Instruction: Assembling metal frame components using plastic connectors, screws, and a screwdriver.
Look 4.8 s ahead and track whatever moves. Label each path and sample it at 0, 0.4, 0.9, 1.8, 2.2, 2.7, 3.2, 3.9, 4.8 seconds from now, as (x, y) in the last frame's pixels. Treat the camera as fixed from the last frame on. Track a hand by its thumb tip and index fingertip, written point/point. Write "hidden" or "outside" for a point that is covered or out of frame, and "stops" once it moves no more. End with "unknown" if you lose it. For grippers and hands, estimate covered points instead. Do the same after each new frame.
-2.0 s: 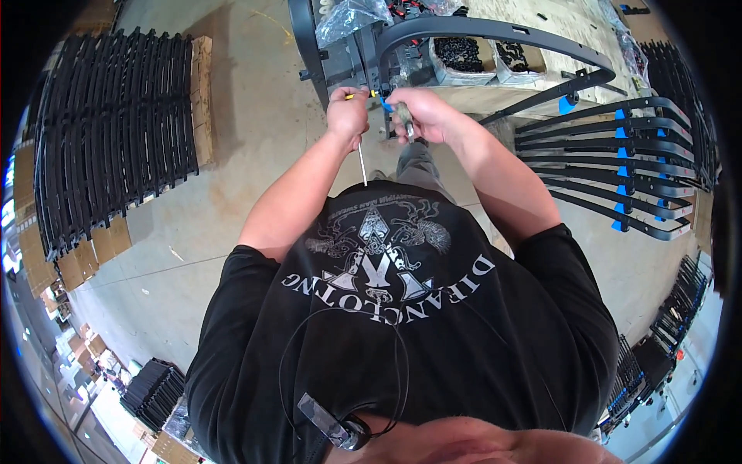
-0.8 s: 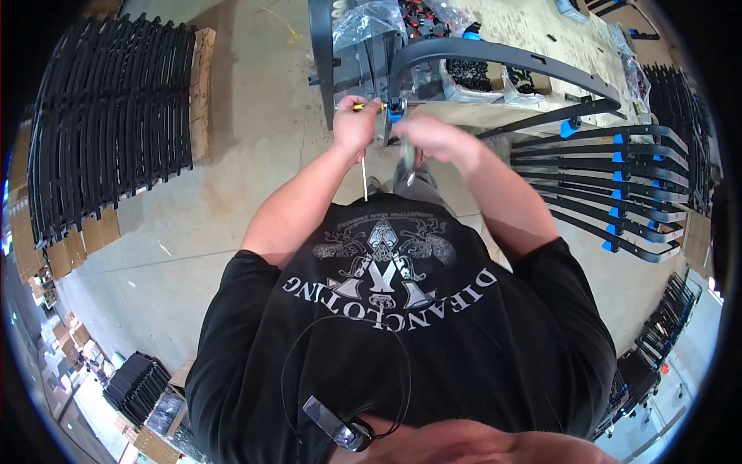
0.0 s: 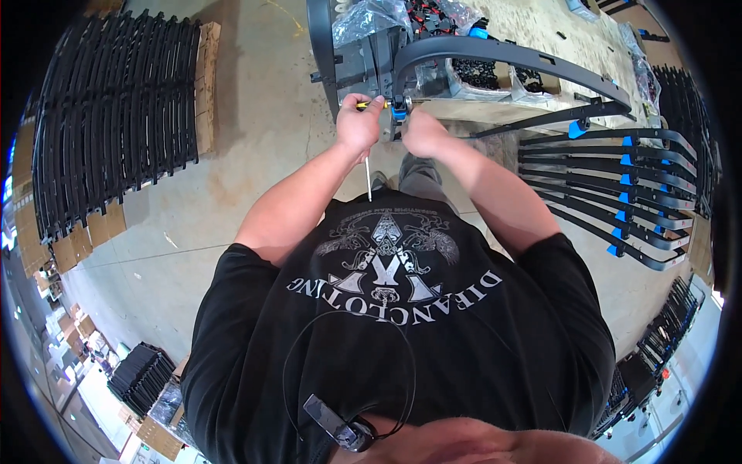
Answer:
yellow and black T-handle hex screwdriver: (365, 128) (361, 130) (361, 130) (357, 128) (360, 122) (364, 124) (366, 165) (574, 147) (575, 127)
metal ratchet wrench: (409, 121) (405, 131) (412, 148) (404, 128) (406, 128) (473, 139) (537, 161) (561, 122) (558, 137)
left hand: (381, 98)/(371, 104) (375, 103)/(367, 109) (375, 102)/(366, 108) (362, 104)/(334, 99) (385, 134)/(376, 135) (386, 108)/(374, 112) (379, 156)/(376, 167) (565, 137)/(556, 138) (575, 129)/(554, 109)
right hand: (401, 128)/(405, 129) (397, 137)/(405, 143) (398, 134)/(402, 146) (395, 148)/(403, 136) (401, 142)/(408, 136) (462, 148)/(461, 146) (534, 170)/(532, 158) (572, 140)/(564, 129) (585, 111)/(572, 109)

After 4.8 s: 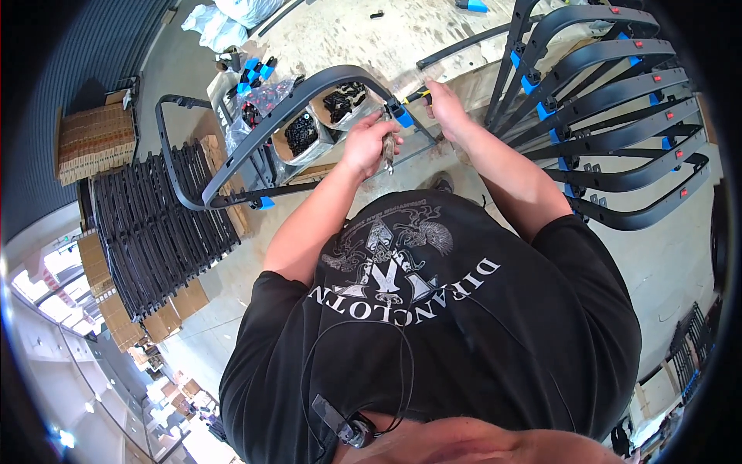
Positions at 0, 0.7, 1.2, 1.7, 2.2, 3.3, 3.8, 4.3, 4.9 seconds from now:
metal ratchet wrench: (388, 144) (384, 135) (378, 132) (395, 138) (402, 149) (397, 140) (401, 148) (397, 137) (404, 150)
left hand: (392, 125)/(381, 114) (392, 115)/(398, 117) (388, 113)/(396, 118) (410, 136)/(403, 135) (413, 132)/(412, 137) (412, 135)/(412, 138) (415, 141)/(410, 141) (416, 129)/(416, 137) (415, 134)/(411, 139)
right hand: (427, 82)/(420, 90) (428, 78)/(422, 90) (426, 78)/(426, 98) (421, 83)/(432, 104) (425, 80)/(430, 103) (411, 87)/(426, 96) (417, 89)/(435, 97) stops

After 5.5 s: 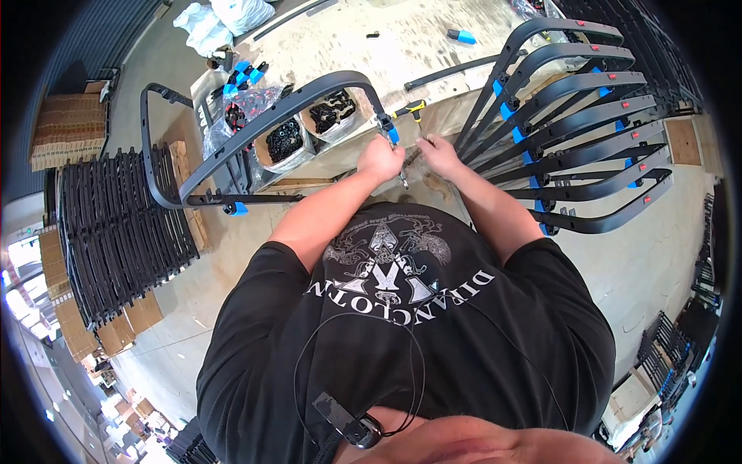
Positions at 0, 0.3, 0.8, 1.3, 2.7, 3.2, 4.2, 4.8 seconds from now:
yellow and black T-handle hex screwdriver: (420, 123) (419, 123) (417, 115) (371, 181) (284, 140) stops
metal ratchet wrench: (398, 165) (394, 166) (307, 157) (277, 158) stops
black metal frame with blue connectors: (267, 119) (267, 119) (267, 119) (267, 119) (279, 139) (266, 142) (283, 147) (294, 141)
left hand: (398, 150)/(384, 152) (397, 148)/(381, 149) (326, 161)/(323, 163) (294, 185)/(282, 174) (254, 217)/(250, 228) (249, 212)/(245, 219) (259, 211)/(252, 200) (257, 208)/(252, 199)
right hand: (413, 140)/(419, 146) (415, 156)/(421, 158) (397, 123)/(409, 95) (355, 184)/(357, 170) (394, 129)/(404, 125) (381, 125)/(386, 135) (391, 143)/(404, 139) (392, 148)/(393, 125)

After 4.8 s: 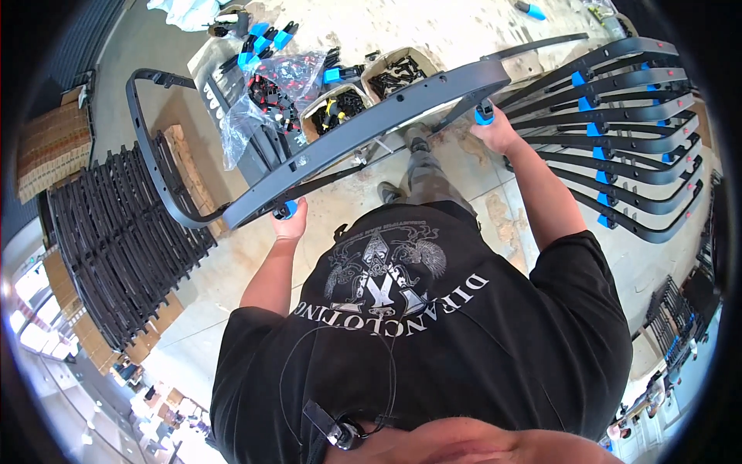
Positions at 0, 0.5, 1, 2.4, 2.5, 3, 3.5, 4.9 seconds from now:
black metal frame with blue connectors: (369, 123) (359, 107) (339, 102) (324, 147) (324, 147) (324, 147) (324, 147) (355, 196)
clear plastic bag of red and black clips: (269, 102) (269, 102) (269, 102) (281, 92) (282, 88) (279, 88) (267, 94) (267, 113)
small red and black plastic clip: hidden hidden hidden hidden hidden (282, 108) (315, 122) (319, 160)
left hand: (304, 199)/(295, 188) (300, 199)/(287, 190) (299, 196)/(285, 188) (270, 105)/(277, 96) (270, 103)/(277, 93) (259, 123)/(257, 113) (303, 167)/(293, 151) (327, 235)/(311, 225)
right hand: (470, 129)/(467, 101) (462, 123)/(456, 94) (460, 114)/(458, 91) (322, 69)/(328, 60) (322, 70)/(326, 59) (319, 71)/(324, 60) (321, 66)/(327, 57) (327, 165)/(334, 152)

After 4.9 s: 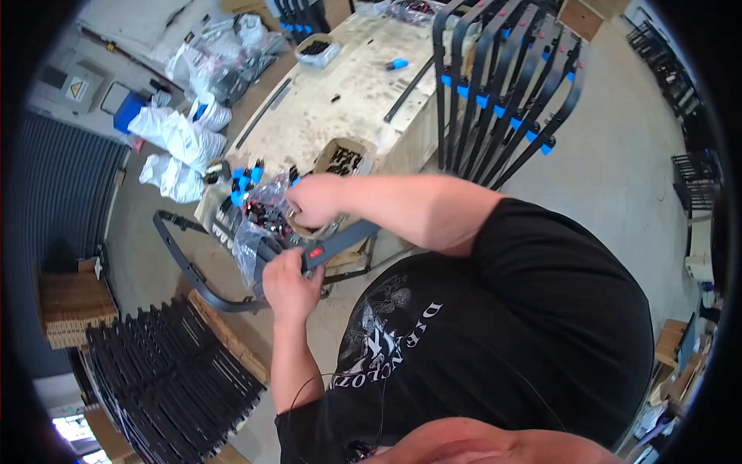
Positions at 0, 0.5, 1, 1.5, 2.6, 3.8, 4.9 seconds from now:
black metal frame with blue connectors: (336, 242) (436, 247) (587, 194) (623, 141) (582, 77) (576, 85) (576, 85)
small red and black plastic clip: (315, 252) (341, 270) (432, 212) (515, 174) (495, 108) (523, 90) hidden
left hand: (318, 263)/(303, 254) (327, 284)/(315, 302) (497, 223)/(496, 219) (559, 159)/(556, 158) (582, 122)/(570, 118) (545, 310)/(542, 311) (489, 360)/(492, 366)
right hand: (304, 219)/(307, 212) (503, 193)/(502, 186) (623, 165)/(617, 180) (656, 122)/(652, 130) (580, 44)/(574, 51) (590, 187)/(590, 189) (398, 253)/(399, 250)

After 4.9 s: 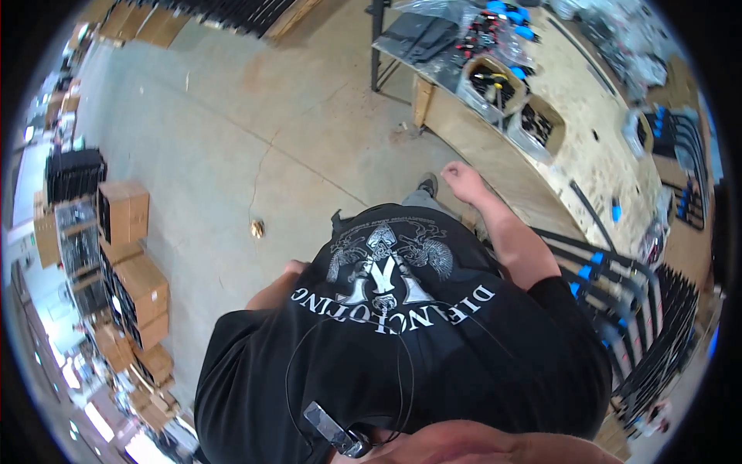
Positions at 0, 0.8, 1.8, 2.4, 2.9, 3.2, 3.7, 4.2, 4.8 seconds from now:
black U-shaped metal frame: (378, 23) (378, 23) (378, 23) (378, 23) (378, 23) (378, 23) (378, 23) (378, 23) outside
left hand: (313, 266)/(306, 269) (335, 213)/(332, 215) (333, 204)/(331, 202) (339, 202)/(337, 203) (289, 206)/(288, 208) (276, 186)/(273, 186) (365, 137)/(364, 139) outside outside
right hand: (444, 174)/(446, 174) (402, 148)/(407, 148) (409, 127)/(415, 122) (396, 161)/(402, 161) (423, 159)/(430, 161) (502, 129)/(506, 131) (527, 99)/(532, 103) (507, 178)/(504, 184) (443, 245)/(446, 248)

